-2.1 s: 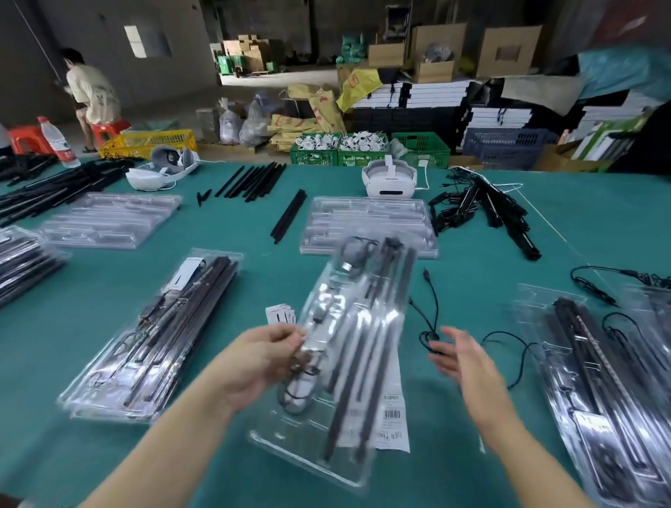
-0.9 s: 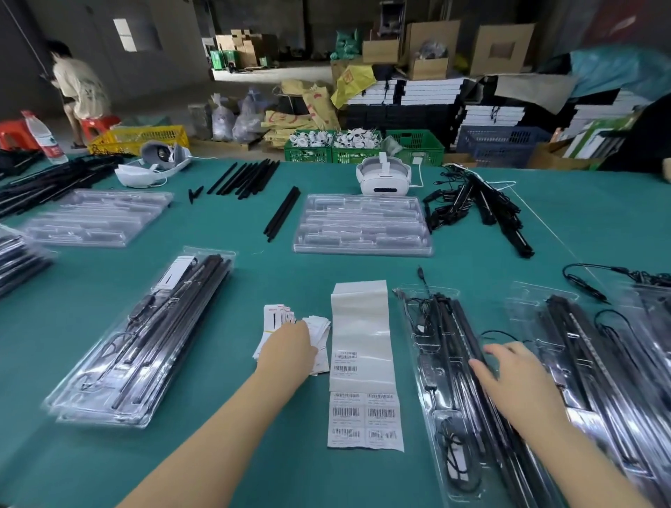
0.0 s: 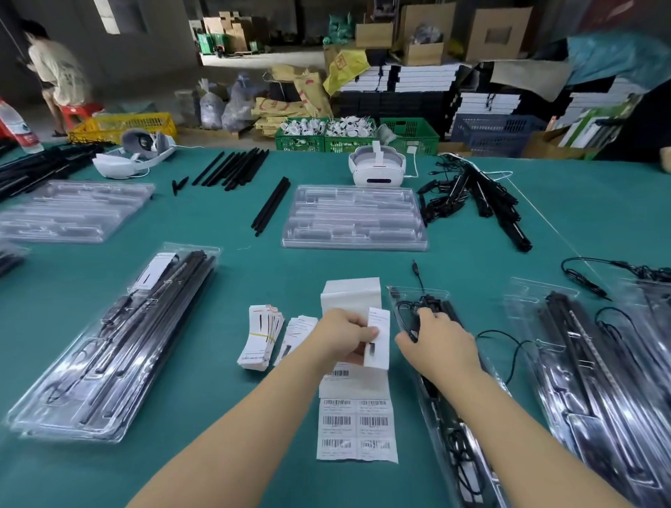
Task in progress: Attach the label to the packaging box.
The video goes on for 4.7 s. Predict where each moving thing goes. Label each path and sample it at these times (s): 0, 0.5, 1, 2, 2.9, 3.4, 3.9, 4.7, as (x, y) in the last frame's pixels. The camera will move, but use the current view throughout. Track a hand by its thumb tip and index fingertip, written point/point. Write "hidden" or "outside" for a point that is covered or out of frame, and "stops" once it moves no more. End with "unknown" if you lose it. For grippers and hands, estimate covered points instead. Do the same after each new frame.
small white label card: (377, 338) (392, 336) (386, 332) (382, 330) (383, 322) (370, 302) (391, 321) (412, 323)
white barcode sticker sheet: (354, 373) (354, 373) (354, 373) (360, 366) (358, 357) (359, 350) stops
left hand: (374, 333)/(375, 336) (390, 329)/(392, 331) (380, 328)/(387, 328) (377, 331)/(385, 325) (381, 323)/(383, 319) (362, 299)/(370, 299) (386, 321)/(387, 319) (395, 326)/(407, 313)
right hand: (404, 328)/(420, 319) (409, 332)/(417, 332) (408, 332)/(413, 334) (398, 333)/(409, 331) (410, 330)/(407, 326) (411, 326)/(412, 323) (407, 326)/(413, 320) (405, 339)/(415, 326)

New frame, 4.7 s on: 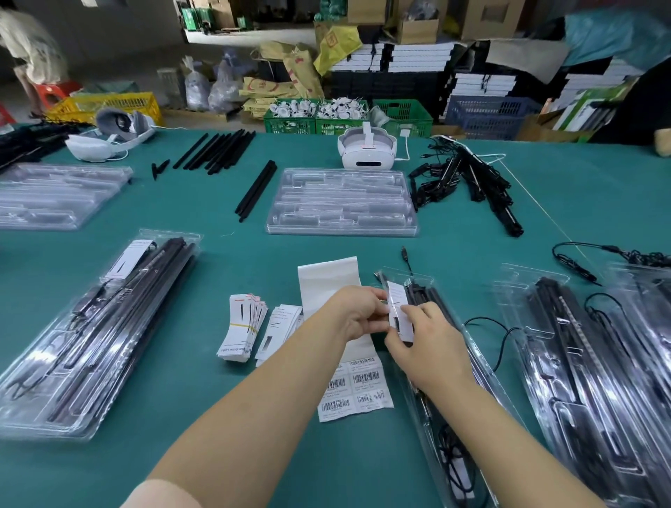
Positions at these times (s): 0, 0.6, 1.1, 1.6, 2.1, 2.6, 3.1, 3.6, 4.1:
clear blister pack of black light rods: (442, 384) (443, 387) (443, 385) (443, 383) (448, 372) (448, 370) (448, 370) (444, 372) (442, 373)
small white label card: (399, 311) (397, 317) (394, 316) (396, 314) (406, 301) (410, 298) (411, 296) (406, 300) (404, 303)
left hand: (382, 314)/(394, 301) (387, 305)/(382, 311) (385, 300)/(373, 306) (395, 283)/(382, 285) (404, 258)/(391, 267) (392, 295)/(401, 267) (391, 294)/(400, 263) (395, 299)/(408, 272) (397, 301)/(403, 277)
right hand: (391, 328)/(402, 314) (401, 337)/(402, 325) (400, 340)/(401, 333) (399, 341)/(406, 328) (386, 326)/(430, 278) (396, 318)/(426, 278) (397, 310)/(424, 276) (389, 313)/(418, 281) (396, 313)/(415, 286)

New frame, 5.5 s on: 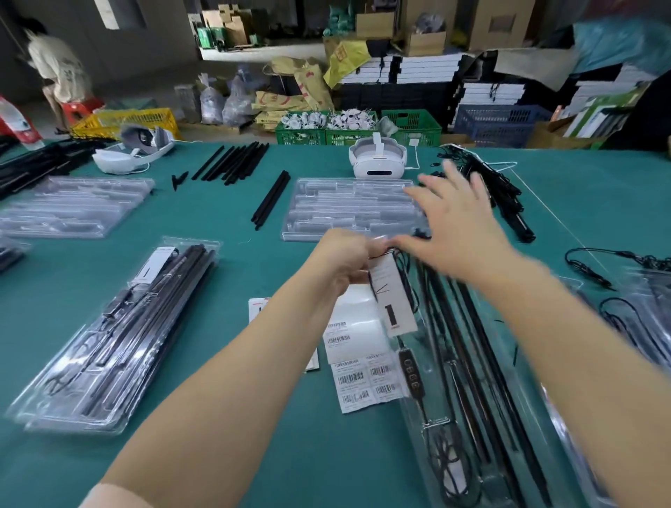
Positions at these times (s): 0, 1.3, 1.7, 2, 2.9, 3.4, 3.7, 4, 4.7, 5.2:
clear blister pack of black light rods: (456, 361) (384, 364) (378, 366) (380, 347) (102, 259) (94, 313) (86, 228) (120, 316) (127, 323) (119, 324)
small white label card: (391, 294) (402, 289) (405, 294) (438, 277) (236, 270) (144, 267) (76, 141) (139, 246) (139, 262) (137, 262)
left hand: (387, 247)/(385, 247) (443, 248)/(437, 252) (446, 252)/(434, 262) (423, 294)/(407, 292) (84, 271)/(104, 246) (87, 320)/(98, 311) (28, 234)/(34, 226) (82, 295)/(90, 288) (76, 328)/(84, 303) (201, 313)/(170, 262)
right hand: (389, 238)/(407, 192) (437, 261)/(438, 265) (438, 266)/(437, 276) (474, 263)/(470, 275) (443, 356)/(449, 341) (444, 358)/(450, 340) (444, 361)/(451, 344) stops

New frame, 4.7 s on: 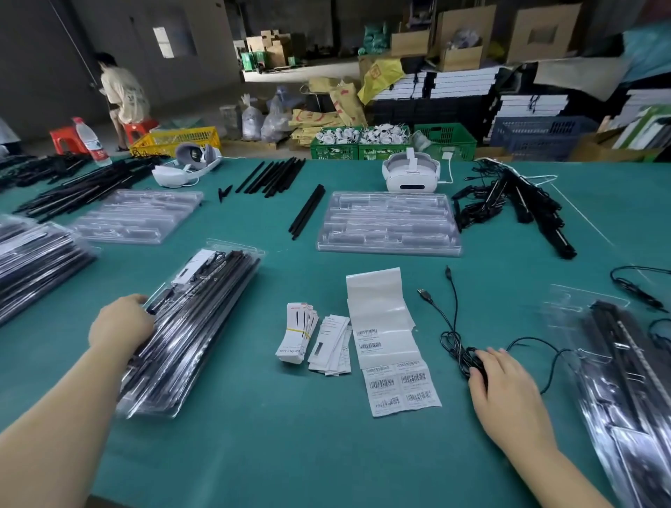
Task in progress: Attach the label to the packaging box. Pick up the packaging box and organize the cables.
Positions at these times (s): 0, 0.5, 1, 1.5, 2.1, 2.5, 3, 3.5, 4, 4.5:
clear blister pack of black light rods: (631, 396) (631, 396) (631, 396) outside outside (629, 425) (639, 427) (610, 416) (614, 413) (646, 383)
bundled black USB cable: (455, 346) (455, 346) (455, 346) (455, 346) (455, 346) (471, 361) (475, 305) (466, 324) (480, 335) (470, 300)
left hand: (140, 322)/(147, 300) (244, 314)/(219, 266) (245, 308)/(222, 264) (458, 372)/(459, 338) (442, 385)/(433, 366) (458, 395)/(483, 363) (480, 291)/(488, 297) (481, 283)/(495, 275) (479, 368)/(496, 346) (477, 285)/(483, 282)
right hand: (478, 376)/(484, 361) (478, 376)/(483, 359) (492, 361)/(494, 344) (572, 392)/(604, 366) (557, 377)/(542, 329) (538, 364)/(519, 317) (568, 362)/(554, 303) (569, 362)/(556, 298) (602, 350)/(606, 278) (659, 317)/(669, 240)

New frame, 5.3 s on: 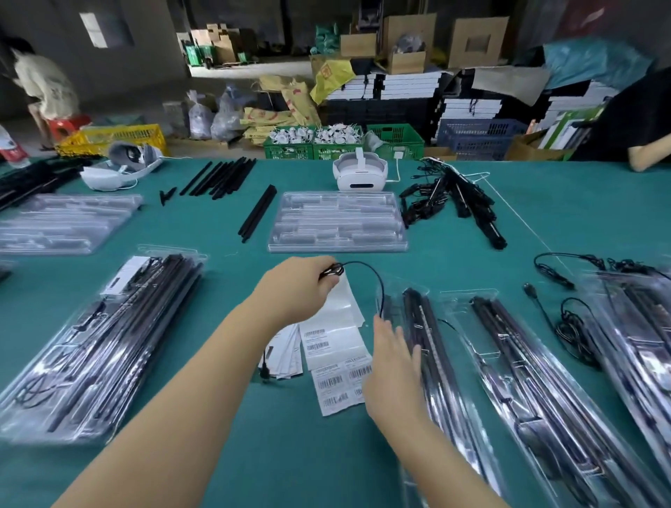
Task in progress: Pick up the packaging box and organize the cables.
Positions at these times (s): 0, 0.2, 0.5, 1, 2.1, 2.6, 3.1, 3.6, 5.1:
clear blister pack of black light rods: (440, 393) (451, 381) (472, 383) (463, 373) stops
bundled black USB cable: (329, 272) (330, 289) (338, 313) (358, 287) (357, 326) (362, 325) (382, 305) (354, 313) (350, 307)
left hand: (335, 271)/(332, 276) (335, 294)/(329, 288) (333, 315)/(346, 310) (339, 283)/(341, 272) (360, 308)/(360, 305) (354, 314)/(363, 305) (355, 331)/(366, 315) (347, 316)/(363, 309) (333, 320)/(350, 312)
right hand: (381, 369)/(387, 308) (391, 380)/(394, 325) (404, 355)/(415, 307) (365, 297)/(365, 300) (357, 329)/(349, 325) (357, 323)/(353, 325) (383, 297)/(380, 305) (347, 319)/(347, 316) (348, 332)/(348, 331)

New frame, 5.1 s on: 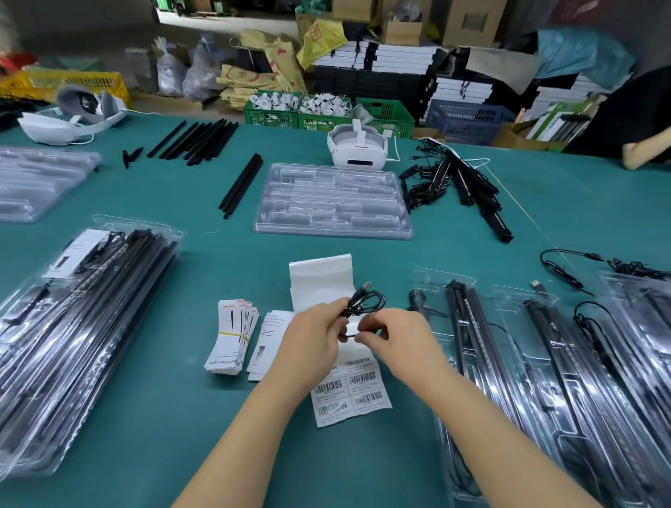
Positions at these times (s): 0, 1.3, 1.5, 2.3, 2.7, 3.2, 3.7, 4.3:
clear blister pack of black light rods: (477, 379) (477, 379) (477, 379) (477, 379) (478, 376) (466, 379) stops
bundled black USB cable: (360, 305) (373, 322) (372, 324) (392, 324) (382, 300) (388, 297) (399, 294) (408, 292)
left hand: (337, 319)/(359, 310) (360, 329)/(354, 339) (359, 329)/(351, 340) (390, 327)/(378, 327) (388, 298)/(396, 305) (393, 291)/(405, 297) (406, 295)/(417, 291) (405, 292)/(409, 301)
right hand: (354, 333)/(354, 332) (385, 326)/(380, 296) (381, 332)/(372, 308) (401, 329)/(384, 321) (406, 315)/(402, 316) (404, 324)/(399, 321) (409, 318)/(401, 319) (404, 323)/(393, 327)

